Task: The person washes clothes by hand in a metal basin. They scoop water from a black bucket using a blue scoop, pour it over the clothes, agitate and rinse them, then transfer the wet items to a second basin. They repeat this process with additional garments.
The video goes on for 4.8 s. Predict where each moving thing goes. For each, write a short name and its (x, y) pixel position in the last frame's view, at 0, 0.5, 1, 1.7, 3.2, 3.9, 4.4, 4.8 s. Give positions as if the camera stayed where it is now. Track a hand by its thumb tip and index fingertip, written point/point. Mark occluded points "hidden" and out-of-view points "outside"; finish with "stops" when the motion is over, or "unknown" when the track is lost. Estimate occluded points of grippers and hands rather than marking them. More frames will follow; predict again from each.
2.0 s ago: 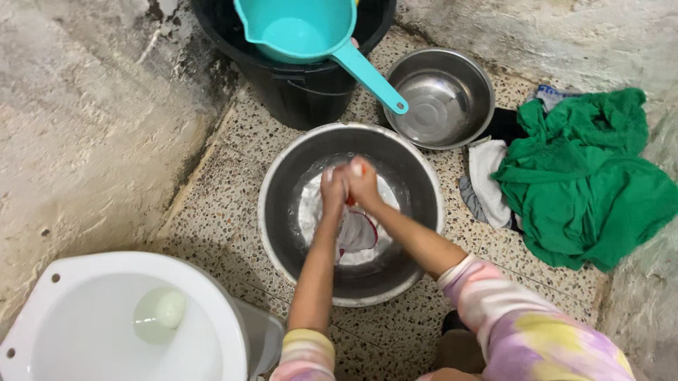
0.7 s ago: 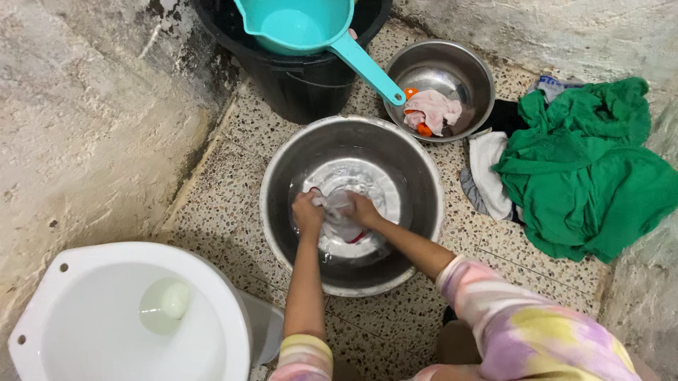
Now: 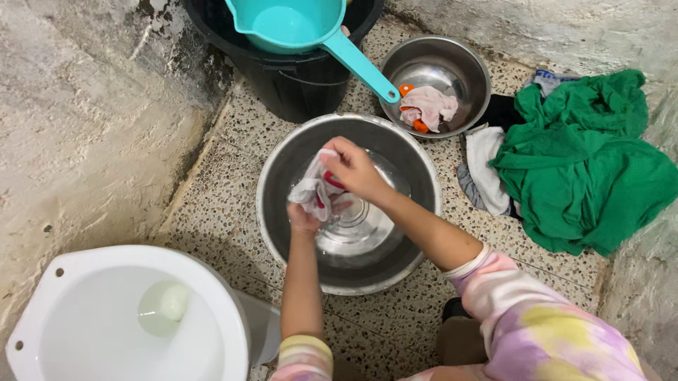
large metal basin: (349, 204) (349, 204) (349, 204) (349, 204) (326, 239) (300, 220) (242, 183) (209, 176)
small white garment with red trim: (318, 188) (336, 172) (344, 175) (432, 102) (392, 122) stops
left hand: (304, 184)/(317, 168) (327, 163)/(334, 158) (340, 171)/(336, 165) (271, 205)/(249, 195) (176, 277)/(179, 269) (152, 313)/(155, 305) (144, 312)/(150, 303) (134, 309)/(134, 297)
right hand: (325, 160)/(326, 161) (323, 187)/(337, 163) (344, 164)/(340, 167) (434, 93)/(436, 90) (390, 150)/(391, 130) (328, 88)/(319, 55) (219, 36)/outside (149, 27)/outside

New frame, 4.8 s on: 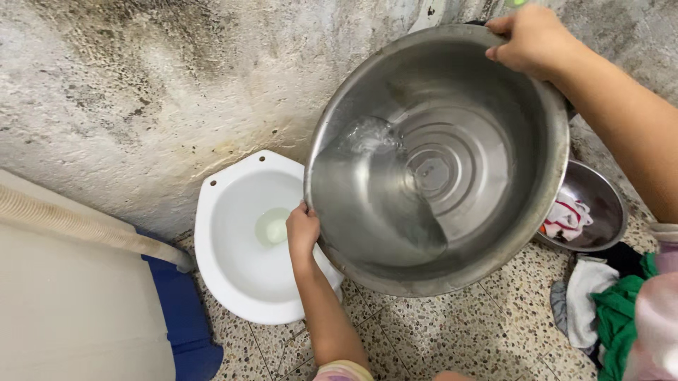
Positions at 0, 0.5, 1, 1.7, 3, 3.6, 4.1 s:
large metal basin: (435, 161) (421, 146) (404, 143) (372, 135) (494, 244) (487, 277) (490, 259)
left hand: (310, 209)/(310, 202) (306, 206)/(306, 201) (307, 208)/(307, 199) (315, 204)/(311, 201) (349, 204)/(341, 182) (393, 217)/(396, 203) (396, 217)/(401, 202)
right hand: (490, 55)/(491, 25) (461, 36)/(463, 12) (427, 13)/(442, 18) unknown

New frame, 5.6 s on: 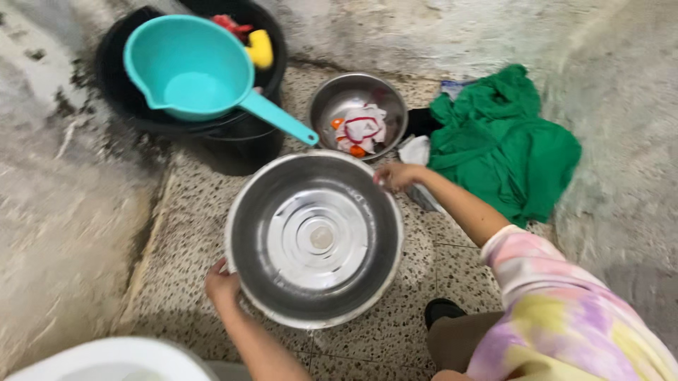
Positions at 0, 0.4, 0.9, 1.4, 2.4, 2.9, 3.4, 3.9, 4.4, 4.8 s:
turquoise plastic scoop: (195, 71) (195, 71) (195, 71) (195, 71) (195, 71) (195, 71) (195, 71) (195, 71) (160, 70) (166, 58)
green garment: (509, 164) (507, 165) (527, 148) (504, 145) (396, 126) (297, 223) (303, 244) (306, 253) (301, 245) (305, 239)
left hand: (241, 271)/(226, 262) (244, 251)/(219, 244) (284, 217)/(267, 206) (310, 218)/(294, 209) (379, 197)/(338, 149) (292, 216)/(280, 197) (311, 253)/(282, 226) (321, 269)/(295, 239) stops
right hand: (390, 185)/(378, 180) (462, 165)/(489, 141) (526, 126)/(540, 113) (505, 98)/(518, 98) (446, 81)/(463, 64) (300, 182)/(300, 173) (313, 221)/(312, 204) (157, 189)/(178, 181) (124, 114)/(126, 123) (173, 96)/(178, 100)

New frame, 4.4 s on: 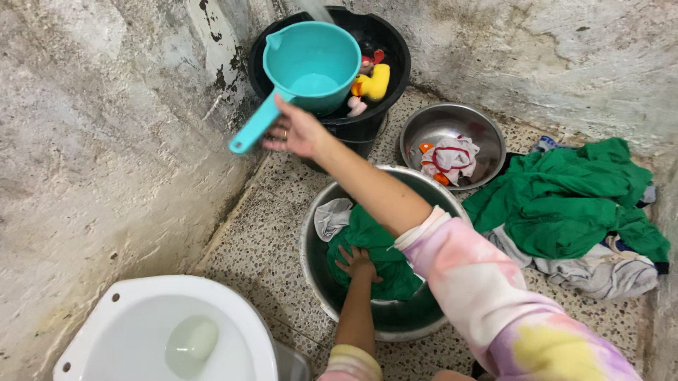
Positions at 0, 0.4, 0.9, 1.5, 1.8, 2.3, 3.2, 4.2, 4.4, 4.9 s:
turquoise plastic scoop: (310, 69) (316, 61) (331, 56) (327, 75) (320, 79) (341, 54) (400, 167) (392, 231) (392, 230) (381, 229)
green garment: (373, 254) (378, 250) (381, 251) (381, 251) (380, 251) (381, 251) (379, 258) (389, 282) stops
right hand: (278, 99)/(271, 106) (315, 93)/(317, 97) (344, 103)/(345, 89) (336, 109)/(339, 110) (329, 97)/(336, 101) (349, 93)/(352, 79) (476, 238)/(457, 212) (435, 278)/(429, 261) (437, 278)/(433, 260) (441, 276)/(430, 263)

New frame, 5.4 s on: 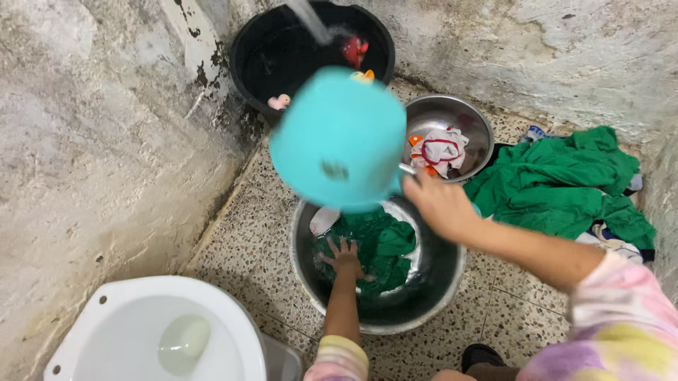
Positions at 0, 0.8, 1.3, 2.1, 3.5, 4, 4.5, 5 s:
turquoise plastic scoop: (339, 140) (319, 45) (315, 56) (335, 27) (394, 212) (394, 216) (394, 209) (393, 93)
green garment: (372, 250) (374, 246) (375, 247) (374, 245) (378, 270) (376, 265) (375, 260) (374, 249)
right hand: (421, 196)/(411, 180) (335, 91)/(340, 79) (323, 92)/(337, 88) (344, 72)/(348, 61) (447, 264)/(434, 245) (434, 263)/(425, 247) (445, 259)/(435, 243) (439, 183)/(443, 162)

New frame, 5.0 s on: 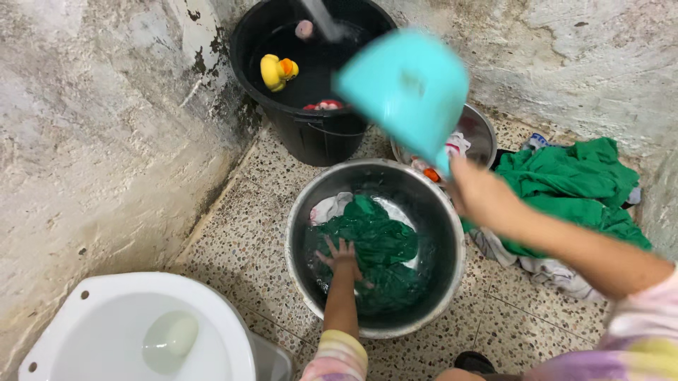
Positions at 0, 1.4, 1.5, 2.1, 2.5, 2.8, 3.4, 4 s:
turquoise plastic scoop: (404, 93) (320, 63) (325, 60) (346, 36) (370, 43) (394, 151) (397, 209) (395, 214)
green garment: (373, 250) (376, 247) (378, 247) (380, 245) (373, 242) (375, 245) (375, 262) (375, 265)
right hand: (446, 188)/(451, 167) (329, 85)/(337, 85) (336, 88)/(340, 86) (375, 81)/(374, 71) (446, 127)/(428, 103) (474, 232)/(452, 201) (446, 265)/(434, 247) (432, 268)/(428, 248)

